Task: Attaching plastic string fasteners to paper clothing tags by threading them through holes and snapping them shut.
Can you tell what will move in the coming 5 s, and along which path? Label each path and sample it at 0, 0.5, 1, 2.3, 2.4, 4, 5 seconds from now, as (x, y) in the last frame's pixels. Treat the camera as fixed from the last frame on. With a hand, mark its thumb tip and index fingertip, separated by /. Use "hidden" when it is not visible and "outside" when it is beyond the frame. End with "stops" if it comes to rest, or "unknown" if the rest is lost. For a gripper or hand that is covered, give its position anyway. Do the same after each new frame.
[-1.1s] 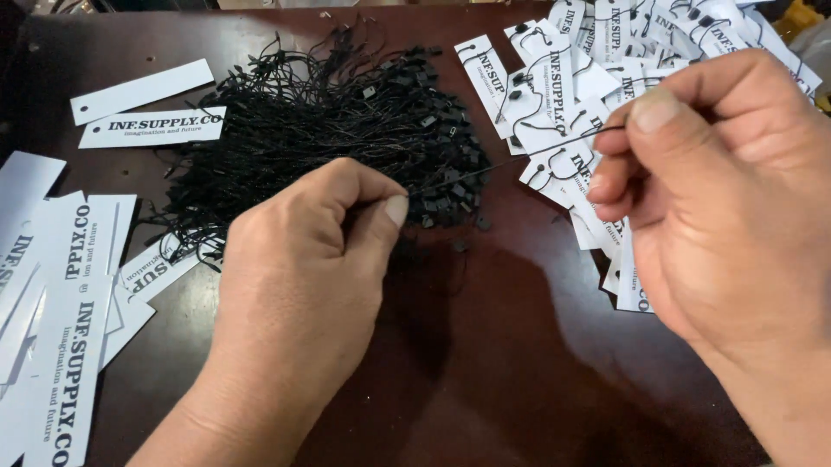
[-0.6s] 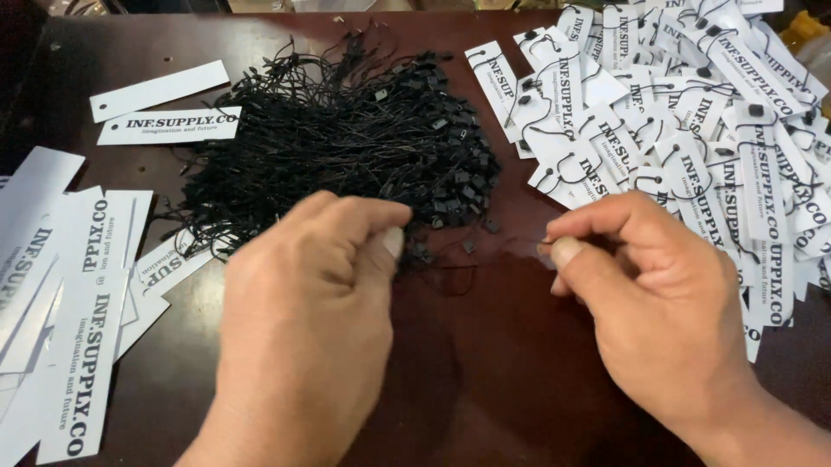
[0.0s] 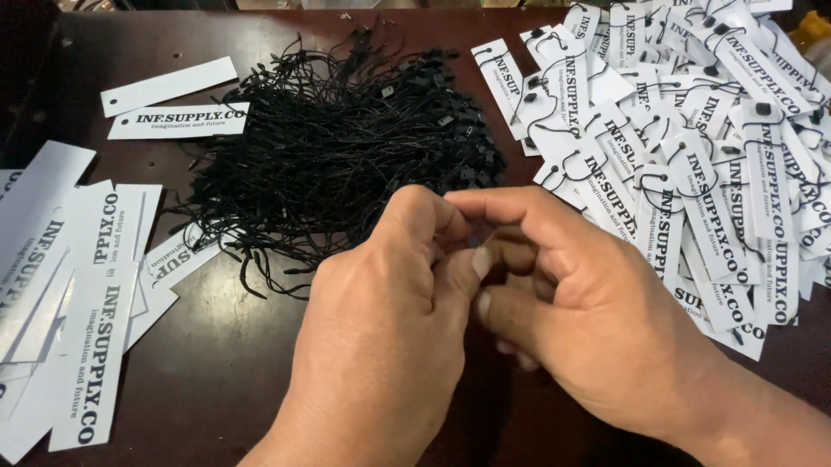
black string fastener: (478, 239) (473, 277) (466, 294) (470, 279) (471, 279) (463, 278) hidden
white paper clothing tag: (91, 353) (91, 353) (91, 353) (53, 250) (49, 258) (63, 287) (453, 288)
left hand: (472, 256)/(457, 252) (468, 275)/(463, 268) (450, 290)/(453, 272) (31, 322)/(29, 299) (43, 320)/(35, 306) (137, 324)/(113, 283) (460, 306)/(462, 234)
right hand: (476, 294)/(447, 217) (487, 284)/(472, 266) (462, 303)/(462, 303) (499, 258)/(498, 270) (498, 259)/(497, 272) (493, 252)/(492, 262) (501, 254)/(507, 256)

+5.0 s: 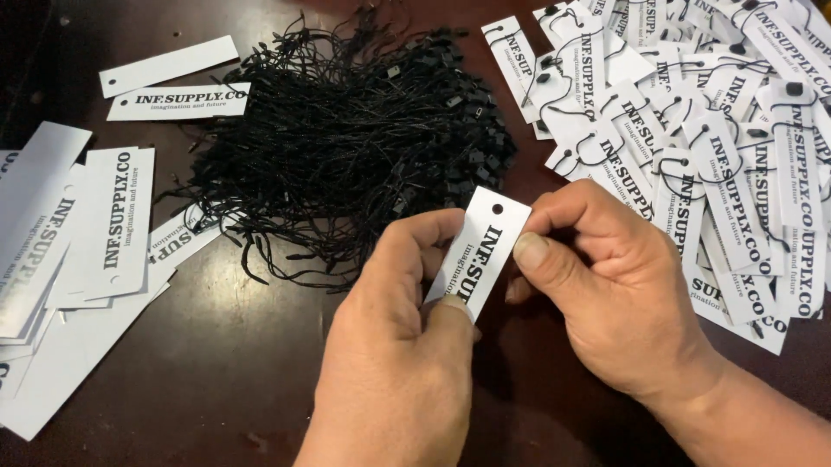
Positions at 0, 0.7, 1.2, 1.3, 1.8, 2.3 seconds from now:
black string fastener: hidden (518, 217) (506, 227) (502, 230) (505, 229) hidden
white paper clothing tag: (465, 275) (491, 320) (491, 315) (489, 316) (507, 336) (674, 298)
left hand: (470, 294)/(473, 220) (496, 234)/(488, 185) (512, 230)/(508, 193) (513, 227)/(511, 192) (519, 233)/(522, 220) (522, 254)/(503, 257)
right hand: (514, 241)/(520, 244) (515, 237)/(520, 237) (505, 246)/(506, 242) (502, 252)/(503, 247) (505, 253)/(504, 248) (539, 258)/(519, 249)

